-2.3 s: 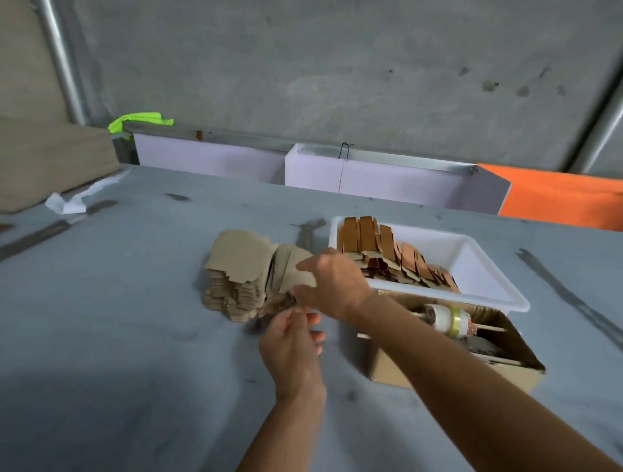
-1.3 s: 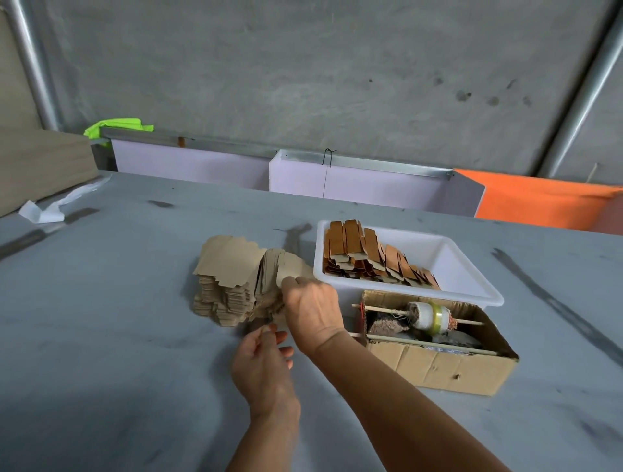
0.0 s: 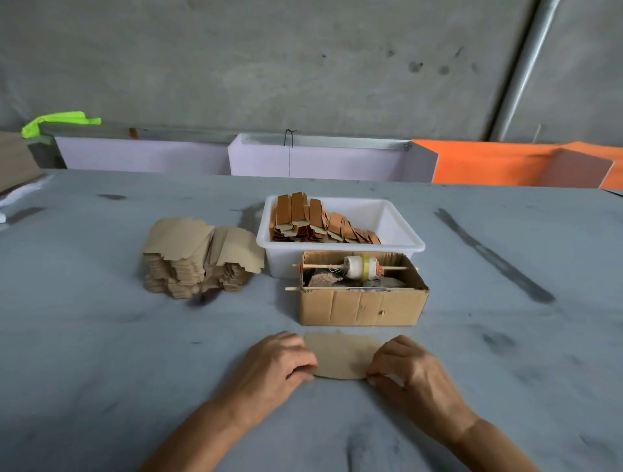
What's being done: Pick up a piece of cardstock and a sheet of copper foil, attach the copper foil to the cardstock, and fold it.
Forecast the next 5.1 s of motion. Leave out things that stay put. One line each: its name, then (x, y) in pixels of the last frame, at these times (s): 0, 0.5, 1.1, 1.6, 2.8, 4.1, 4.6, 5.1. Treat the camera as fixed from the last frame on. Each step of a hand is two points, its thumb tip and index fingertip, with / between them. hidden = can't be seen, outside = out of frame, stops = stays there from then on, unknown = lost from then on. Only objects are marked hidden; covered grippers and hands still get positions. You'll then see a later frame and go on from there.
copper foil cardstock blank: (341, 355) (342, 354) (340, 354) (346, 349) (344, 371) (332, 373) stops
left hand: (318, 369)/(316, 367) (319, 359)/(314, 363) (314, 361)/(304, 355) (335, 396)/(331, 400) (324, 348)/(322, 342) (322, 341)/(327, 339) (309, 340)/(318, 342) (314, 341)/(316, 343)
right hand: (372, 388)/(372, 387) (366, 359)/(366, 362) (372, 366)/(371, 369) (361, 405)/(357, 400) (359, 357)/(361, 341) (355, 338)/(344, 337) (352, 341)/(342, 341) (354, 343)/(342, 343)

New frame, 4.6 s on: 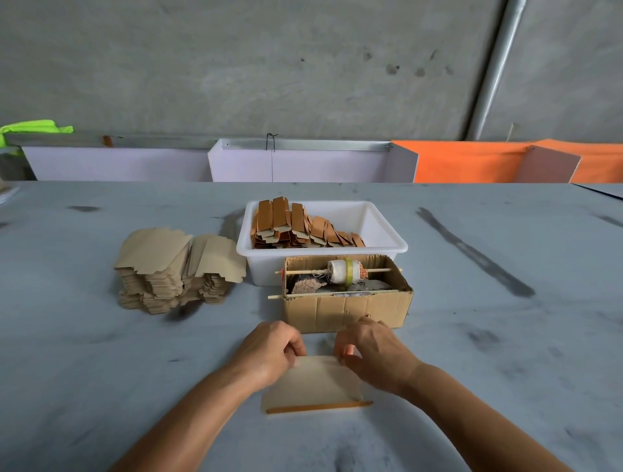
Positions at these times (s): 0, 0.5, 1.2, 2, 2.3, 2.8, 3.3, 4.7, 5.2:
copper foil cardstock blank: (317, 384) (318, 381) (321, 385) (327, 386) (321, 384) (323, 386) (316, 361) (332, 334) (334, 336)
left hand: (294, 350)/(304, 351) (299, 350)/(301, 352) (283, 387)/(283, 393) (313, 356)/(308, 347) (292, 351)/(307, 336) (294, 375)/(296, 349) (310, 378)/(292, 338) (297, 336)/(294, 345) (315, 345)/(312, 346)
right hand: (338, 348)/(328, 348) (340, 349)/(328, 350) (356, 376)/(349, 385) (336, 368)/(325, 358) (354, 357)/(330, 352) (358, 363)/(339, 353) (359, 374)/(357, 380) (370, 338)/(361, 345) (367, 346)/(366, 351)

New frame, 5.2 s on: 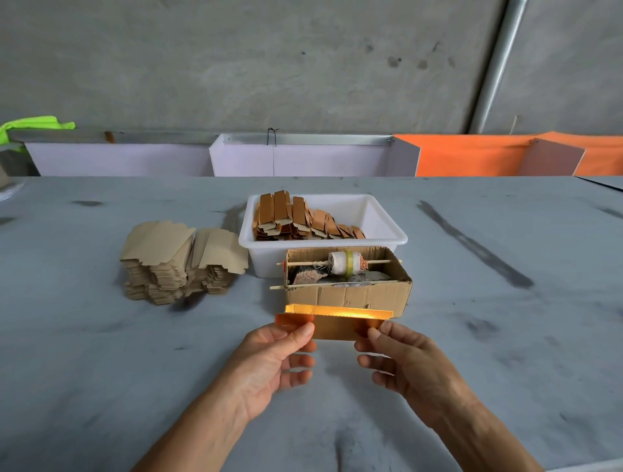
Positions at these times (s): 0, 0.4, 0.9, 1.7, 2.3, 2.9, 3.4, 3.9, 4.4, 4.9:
copper foil cardstock blank: (334, 323) (325, 312) (323, 315) (323, 309) (327, 315) (327, 314) (343, 320) (339, 327) (337, 338) (339, 336)
left hand: (316, 331)/(312, 333) (311, 323)/(311, 321) (313, 322)/(311, 321) (318, 317)/(301, 307) (327, 326)/(304, 310) (294, 310)/(305, 317) (310, 334)/(317, 317) (323, 319)/(314, 318) (320, 333)/(314, 329) (323, 342)/(315, 322)
right hand: (366, 333)/(365, 338) (358, 325)/(356, 333) (353, 320)/(356, 327) (352, 319)/(377, 301) (330, 329)/(340, 322) (357, 327)/(351, 326) (362, 320)/(367, 305) (356, 347)/(367, 321) (349, 355)/(357, 326) (350, 344)/(358, 325)

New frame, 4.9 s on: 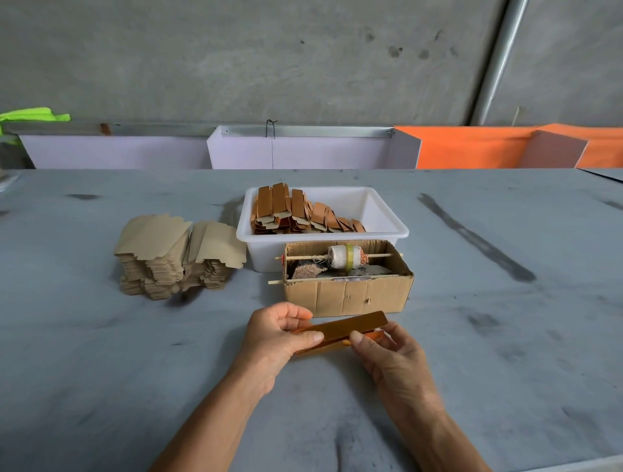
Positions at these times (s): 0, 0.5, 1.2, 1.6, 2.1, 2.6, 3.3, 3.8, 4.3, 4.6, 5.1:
copper foil cardstock blank: (339, 332) (338, 323) (331, 318) (332, 315) (324, 307) stops
left hand: (323, 338)/(315, 317) (320, 318)/(311, 304) (323, 326)/(310, 318) (324, 320)/(318, 320) (321, 315)/(316, 310) (319, 315)/(312, 312) (318, 316)/(311, 310) (320, 315)/(312, 308) (321, 316)/(315, 311) stops
right hand: (351, 340)/(358, 320) (349, 324)/(350, 329) (337, 327)/(344, 329) (345, 324)/(346, 326) (346, 314)/(344, 320) (371, 249)/(366, 251) (346, 272)/(362, 261) stops

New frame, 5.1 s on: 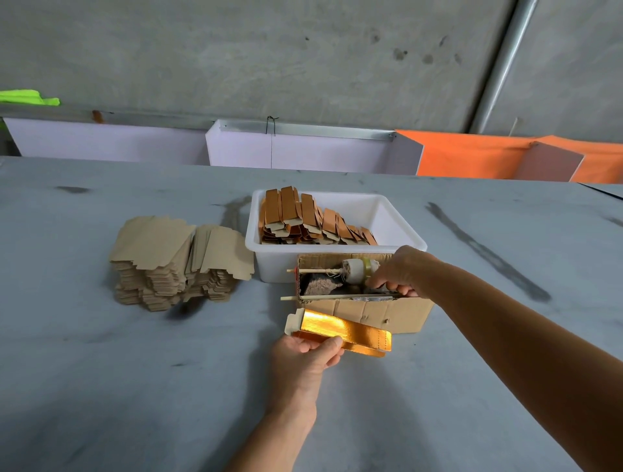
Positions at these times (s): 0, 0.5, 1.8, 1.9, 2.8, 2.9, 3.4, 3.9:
right hand: (364, 286)/(380, 278) (357, 290)/(374, 280) (369, 287)/(377, 278) (372, 289)/(380, 277) (379, 284)/(383, 271) (379, 285)/(383, 272) (385, 277)/(388, 274) (380, 287)/(383, 285)

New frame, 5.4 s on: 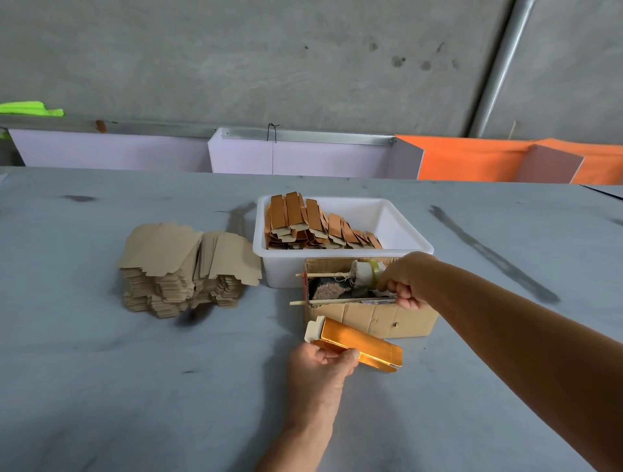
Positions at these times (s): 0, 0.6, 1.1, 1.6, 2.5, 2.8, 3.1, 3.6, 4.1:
right hand: (382, 291)/(393, 287) (403, 278)/(404, 277) (381, 287)/(386, 280) (367, 288)/(377, 284) (383, 261)/(379, 253) (391, 268)/(381, 256) (388, 265)/(377, 256) (393, 260)/(379, 255) (397, 258)/(383, 251)

